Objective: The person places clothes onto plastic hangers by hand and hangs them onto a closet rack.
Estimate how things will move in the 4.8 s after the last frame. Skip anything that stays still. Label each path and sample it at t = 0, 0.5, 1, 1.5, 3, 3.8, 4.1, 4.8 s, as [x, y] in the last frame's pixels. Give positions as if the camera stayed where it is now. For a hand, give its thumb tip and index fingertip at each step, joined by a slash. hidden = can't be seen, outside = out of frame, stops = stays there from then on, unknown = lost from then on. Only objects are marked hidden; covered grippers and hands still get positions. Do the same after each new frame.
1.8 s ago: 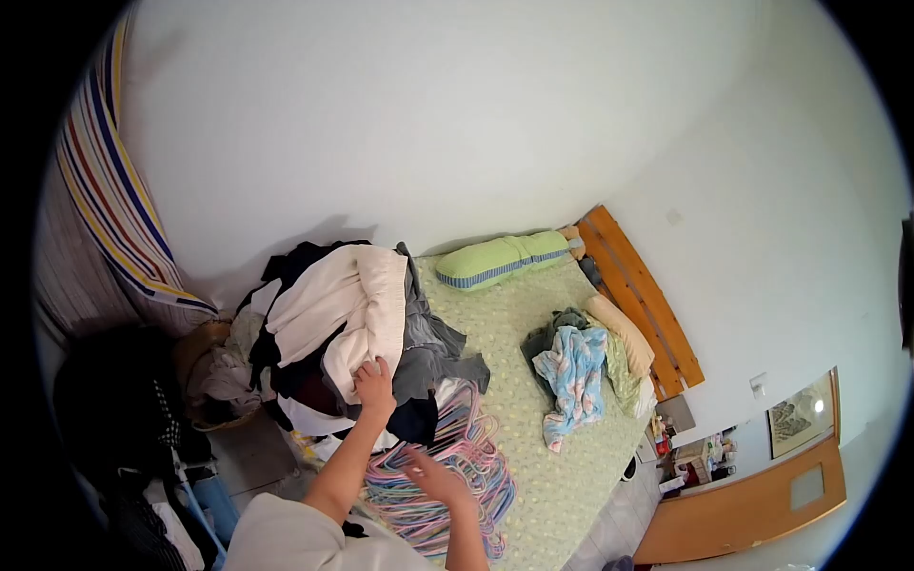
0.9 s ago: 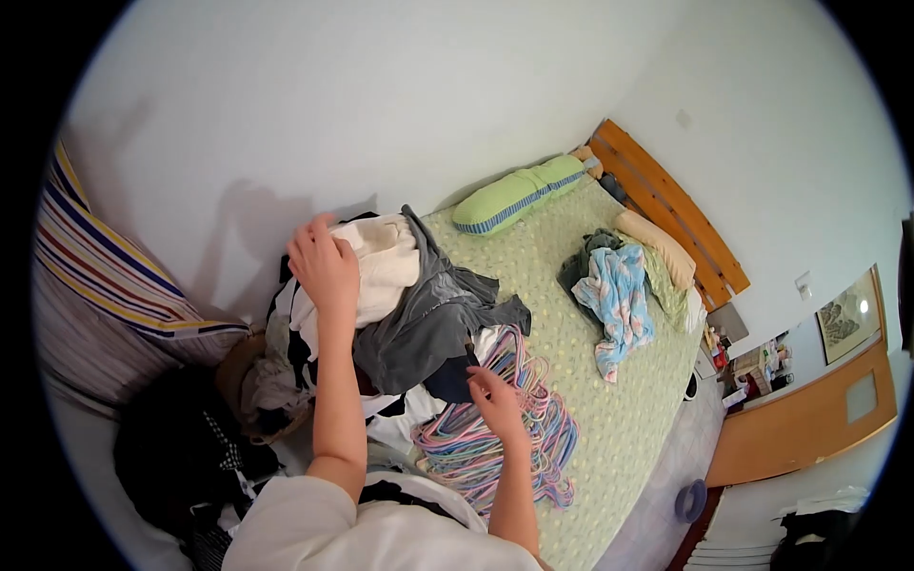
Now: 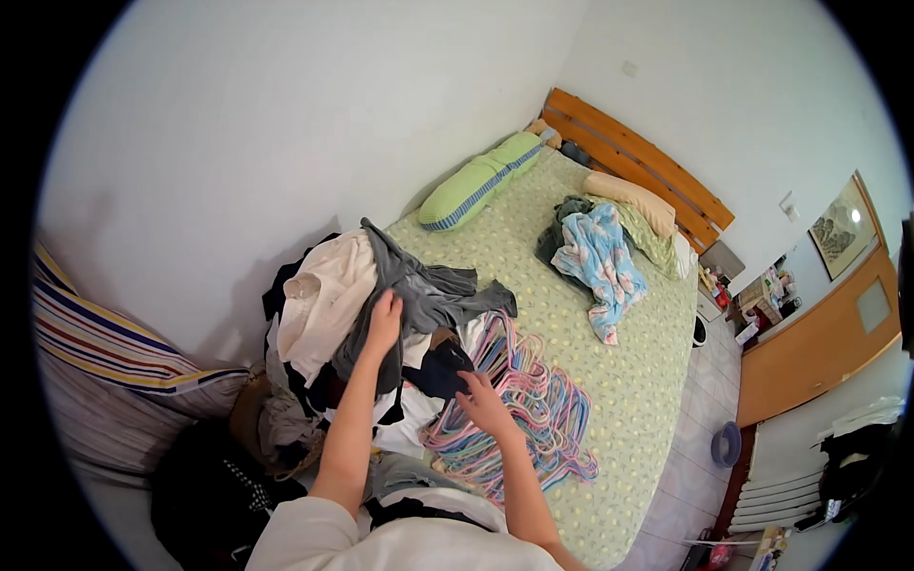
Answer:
dark gray T-shirt: [411, 297] [522, 443] outside outside [451, 432] [502, 441] [523, 429] [536, 455]
pink plastic hanger: hidden hidden hidden hidden [499, 373] [681, 356] [702, 366] [629, 414]
left hand: [400, 298]/[397, 290] [442, 376]/[461, 354] outside outside [446, 427]/[451, 410] [482, 362]/[490, 362] [486, 322]/[496, 316] [501, 332]/[512, 309]
right hand: [458, 395]/[462, 372] [479, 408]/[497, 374] [603, 535]/[573, 524] outside [482, 402]/[488, 396] [643, 454]/[645, 452] [689, 469]/[688, 474] [681, 463]/[687, 463]

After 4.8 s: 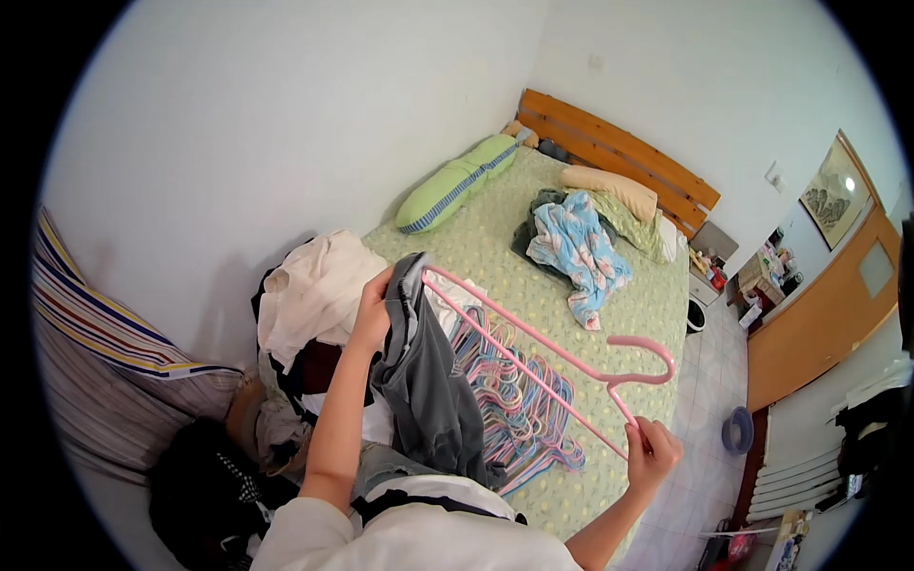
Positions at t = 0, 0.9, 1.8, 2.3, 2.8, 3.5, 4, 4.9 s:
dark gray T-shirt: [428, 393] [443, 410] [474, 410] [447, 414] [450, 411] [544, 532] outside [639, 500]
pink plastic hanger: [557, 368] [502, 339] [440, 362] [495, 364] [490, 362] [589, 546] outside [680, 454]
left hand: [411, 285]/[421, 264] [476, 339]/[488, 326] [432, 349]/[423, 357] [469, 382]/[467, 363] [388, 355]/[364, 346] [494, 498]/[513, 488] outside [660, 443]/[659, 436]
right hand: [628, 425]/[635, 424] [455, 429]/[466, 414] [582, 370]/[582, 359] [513, 384]/[511, 371] [539, 392]/[544, 372] outside unknown

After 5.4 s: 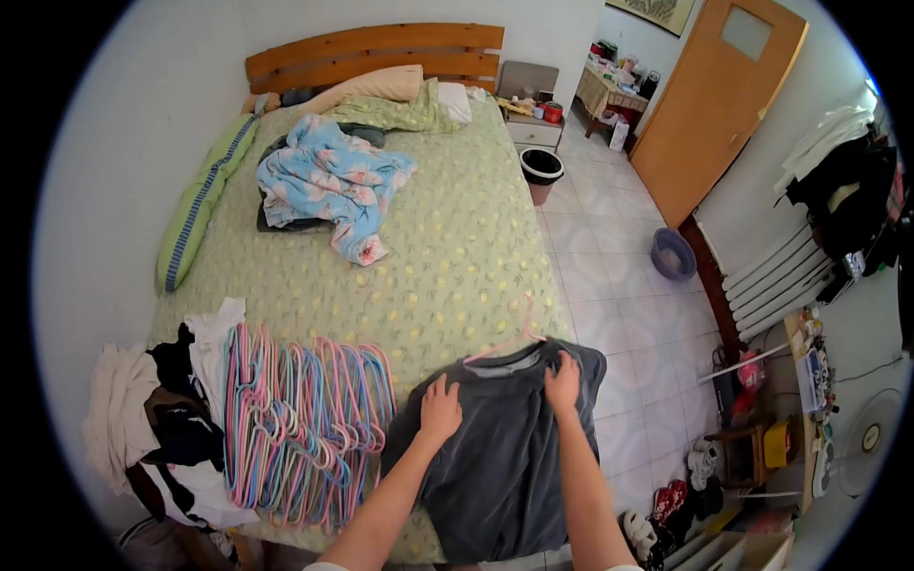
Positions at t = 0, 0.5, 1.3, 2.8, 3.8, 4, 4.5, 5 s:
cream trousers: [120, 411] [120, 411] [120, 411] [123, 416] [112, 363] [130, 366] [145, 394] [169, 409]
left hand: [457, 405]/[455, 383] [462, 453]/[464, 449] [158, 488]/[164, 485] [106, 468]/[93, 443] unknown
right hand: [549, 369]/[561, 352] [472, 456]/[474, 443] [171, 484]/[172, 476] [132, 473]/[129, 451] [62, 321]/[65, 308] [79, 333]/[87, 318] [146, 414]/[143, 396] [235, 432]/[247, 427]

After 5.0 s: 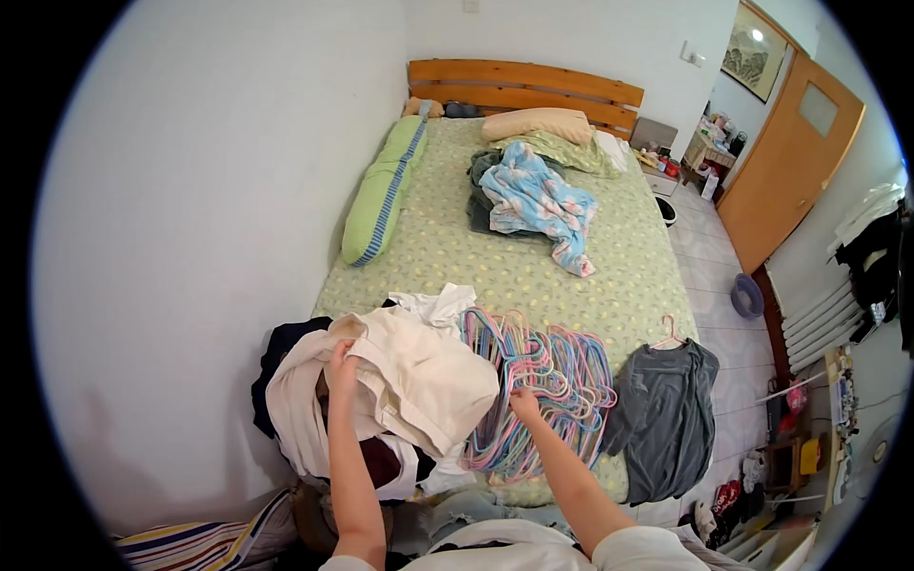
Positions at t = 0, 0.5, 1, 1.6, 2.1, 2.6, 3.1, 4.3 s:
cream trousers: [400, 378] [404, 381] [417, 379] [401, 369] [405, 377] [407, 385] [410, 395] [423, 405]
turquoise plastic hanger: hidden [524, 390] [567, 395] [558, 392] [567, 382] [579, 385] [545, 400] [499, 404]
left hand: [358, 353]/[359, 346] [398, 370]/[391, 356] [414, 311]/[399, 319] [409, 273]/[395, 280] [388, 287]/[375, 280] [378, 299]/[371, 283] [410, 321]/[408, 299] [460, 370]/[433, 363]
right hand: [507, 395]/[513, 391] [513, 398]/[522, 388] [618, 422]/[618, 400] [657, 450]/[651, 430] [671, 430]/[663, 417] [692, 433]/[683, 423] [660, 439]/[647, 429] [495, 439]/[500, 405]

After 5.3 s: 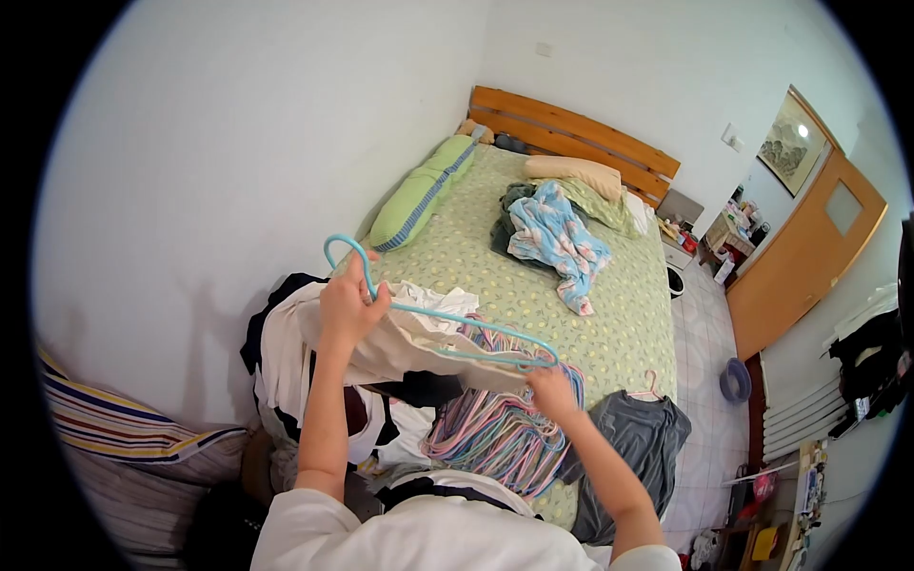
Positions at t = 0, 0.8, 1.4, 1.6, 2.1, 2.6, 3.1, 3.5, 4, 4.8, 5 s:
cream trousers: [400, 350] [429, 350] [434, 346] [442, 344] [438, 357] [440, 351] [444, 345] [448, 353] [474, 341] [633, 417] [693, 477]
turquoise plastic hanger: [414, 317] [408, 320] [398, 306] [394, 305] [442, 318] [479, 302] [492, 292] [474, 303] [529, 293] [767, 316] [849, 391]
left hand: [384, 286]/[375, 263] [374, 301]/[371, 297] [361, 291]/[355, 295] [363, 292]/[356, 295] [434, 304]/[419, 307] [400, 315]/[401, 294] [404, 296]/[403, 272] [413, 303]/[413, 288] [430, 288]/[426, 273] [679, 292]/[678, 260] [771, 362]/[784, 333]
right hand: [537, 390]/[527, 378] [595, 359]/[583, 346] [586, 315]/[580, 304] [598, 314]/[588, 300] [503, 342]/[504, 317] [551, 331]/[555, 321] [561, 330]/[565, 325] [573, 341]/[580, 335] [619, 335]/[634, 329] [822, 380]/[832, 377] unknown

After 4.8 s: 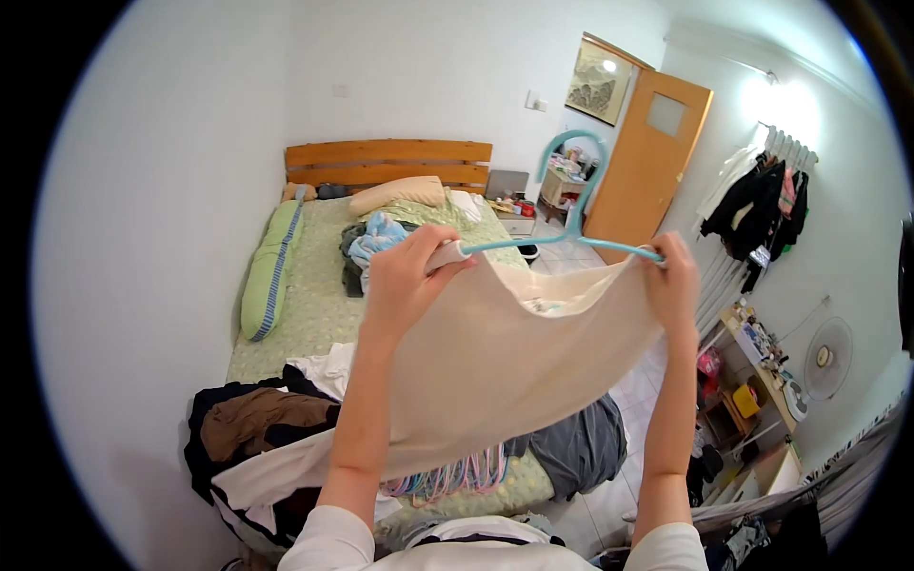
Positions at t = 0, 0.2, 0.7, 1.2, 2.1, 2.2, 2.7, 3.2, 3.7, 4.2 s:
cream trousers: [493, 364] [580, 384] [715, 402] [674, 403] [569, 409] stops
turquoise plastic hanger: [568, 240] [686, 252] [803, 297] [704, 334] [557, 349] stops
left hand: [466, 261]/[452, 240] [575, 271]/[571, 246] [737, 316]/[722, 316] [673, 348]/[658, 349] [541, 359]/[535, 351] [541, 366]/[538, 355] [561, 393]/[559, 393] [423, 418]/[422, 418] [262, 430]/[255, 417] [260, 412]/[260, 413]
right hand: [649, 259]/[656, 252] [755, 270]/[762, 268] [846, 291]/[851, 295] [740, 331]/[743, 331] [588, 349]/[589, 341] [578, 363]/[578, 352] [560, 386]/[556, 379] [448, 414]/[440, 408] [364, 436]/[356, 430] [363, 421]/[358, 416]

